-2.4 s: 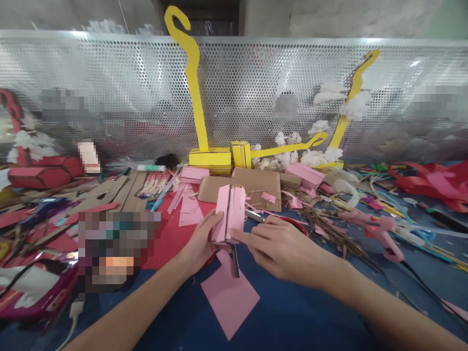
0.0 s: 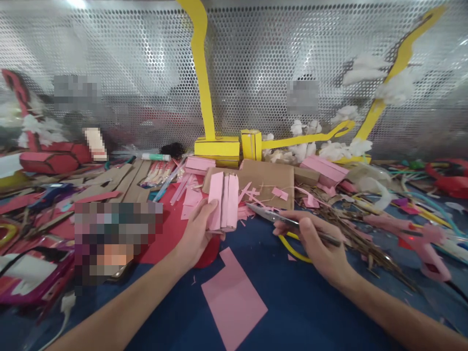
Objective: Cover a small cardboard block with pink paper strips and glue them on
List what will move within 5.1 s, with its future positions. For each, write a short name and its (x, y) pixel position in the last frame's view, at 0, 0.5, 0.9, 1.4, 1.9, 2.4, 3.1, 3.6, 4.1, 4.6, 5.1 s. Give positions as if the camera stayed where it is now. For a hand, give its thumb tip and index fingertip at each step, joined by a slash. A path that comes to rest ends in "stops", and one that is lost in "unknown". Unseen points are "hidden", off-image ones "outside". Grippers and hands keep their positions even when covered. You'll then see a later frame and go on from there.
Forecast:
pink paper-covered cardboard block: (223, 202) (227, 207) (227, 207) (227, 208) (228, 207) (228, 208) (227, 207) (232, 207) (235, 209) (236, 213) (238, 217)
slim metal craft knife: (306, 230) (295, 247) (290, 247) (290, 247) (289, 247) (289, 249) (294, 232) (280, 235) (282, 232) (284, 228) (289, 221)
left hand: (220, 201)/(224, 201) (223, 203)/(227, 209) (223, 204)/(227, 209) (223, 204)/(226, 210) (222, 204)/(226, 209) (223, 204)/(224, 210) (222, 203)/(226, 209) (226, 205)/(235, 208) (229, 209)/(235, 208) (233, 211)/(235, 205) (234, 214)/(241, 208)
right hand: (298, 220)/(280, 218) (281, 248)/(269, 237) (279, 247)/(266, 240) (278, 249)/(266, 241) (278, 250)/(266, 242) (277, 249)/(265, 242) (287, 228)/(276, 227) (281, 228)/(269, 230) (285, 223)/(269, 226) (286, 220)/(272, 221) (292, 216)/(278, 216)

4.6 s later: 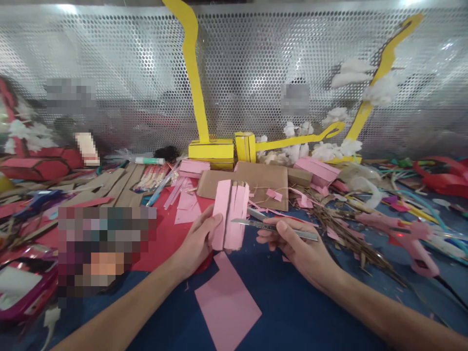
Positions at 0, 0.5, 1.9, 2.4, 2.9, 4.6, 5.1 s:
pink paper-covered cardboard block: (230, 215) (231, 220) (233, 226) (234, 224) (233, 220) (206, 201) (209, 204)
slim metal craft knife: (276, 229) (281, 222) (291, 216) (291, 214) (280, 224) (256, 267) (256, 267)
left hand: (226, 214)/(229, 208) (227, 216)/(234, 211) (226, 221)/(231, 207) (227, 223)/(226, 203) (227, 220)/(227, 202) (211, 205)/(210, 200) (220, 211)/(217, 211)
right hand: (278, 222)/(265, 223) (284, 217)/(271, 217) (292, 210)/(280, 210) (292, 208)/(279, 209) (282, 217)/(269, 220) unknown

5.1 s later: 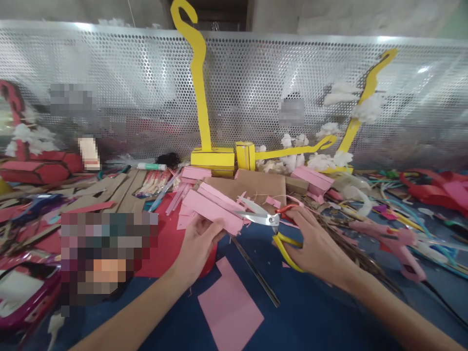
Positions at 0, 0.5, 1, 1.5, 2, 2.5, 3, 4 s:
scissors with red and yellow handles: (279, 222) (271, 228) (272, 227) (272, 227) (273, 226) (273, 226) (270, 228) (269, 231)
right hand: (281, 236)/(280, 217) (279, 245)/(275, 224) (280, 242)/(275, 224) (281, 242)/(276, 228) (281, 238)/(277, 226) (278, 242)/(277, 226) (278, 248)/(274, 226) (278, 249)/(273, 228)

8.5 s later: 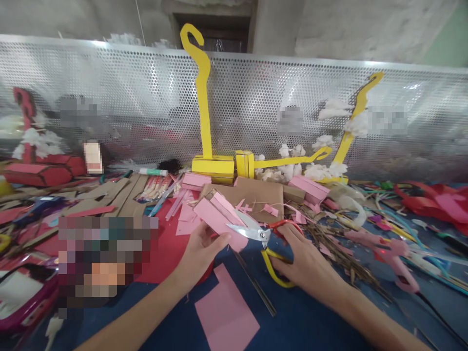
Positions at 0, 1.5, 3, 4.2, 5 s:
scissors with red and yellow handles: (268, 237) (275, 229) (269, 236) (268, 239) (272, 235)
left hand: (231, 232)/(228, 221) (225, 227)/(223, 221) (221, 224)/(215, 208) (226, 228)/(222, 221) (231, 236)/(231, 221)
right hand: (275, 253)/(272, 237) (276, 246)/(277, 228) (275, 249)/(271, 241) (274, 257)/(271, 236) (277, 248)/(279, 231)

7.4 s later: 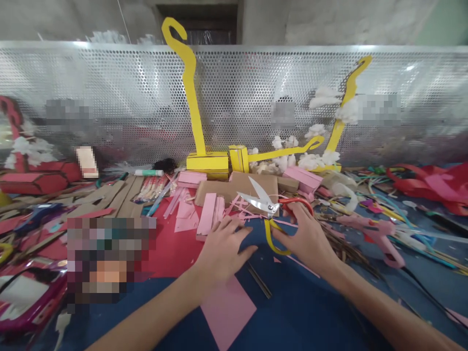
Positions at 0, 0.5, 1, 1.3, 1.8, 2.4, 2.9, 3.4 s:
pink paper-covered cardboard block: (211, 215) (211, 215) (214, 207) (215, 215) (212, 217) (219, 220) (218, 214) (219, 213)
scissors with red and yellow handles: (273, 212) (318, 187) (287, 201) (278, 212) (271, 220) (265, 225) (263, 228) (262, 228)
left hand: (256, 248)/(254, 231) (188, 192)/(190, 192) (220, 216)/(216, 196) (214, 213)/(219, 209) (219, 217)/(218, 207) (219, 214)/(219, 197) (219, 213)/(210, 192) (220, 215)/(208, 193)
right hand: (276, 226)/(282, 214) (306, 196)/(311, 194) (284, 215)/(289, 207) (278, 227)/(282, 216) (274, 236)/(278, 221) (271, 243)/(270, 226) (267, 245)/(270, 235) (267, 243)/(272, 242)

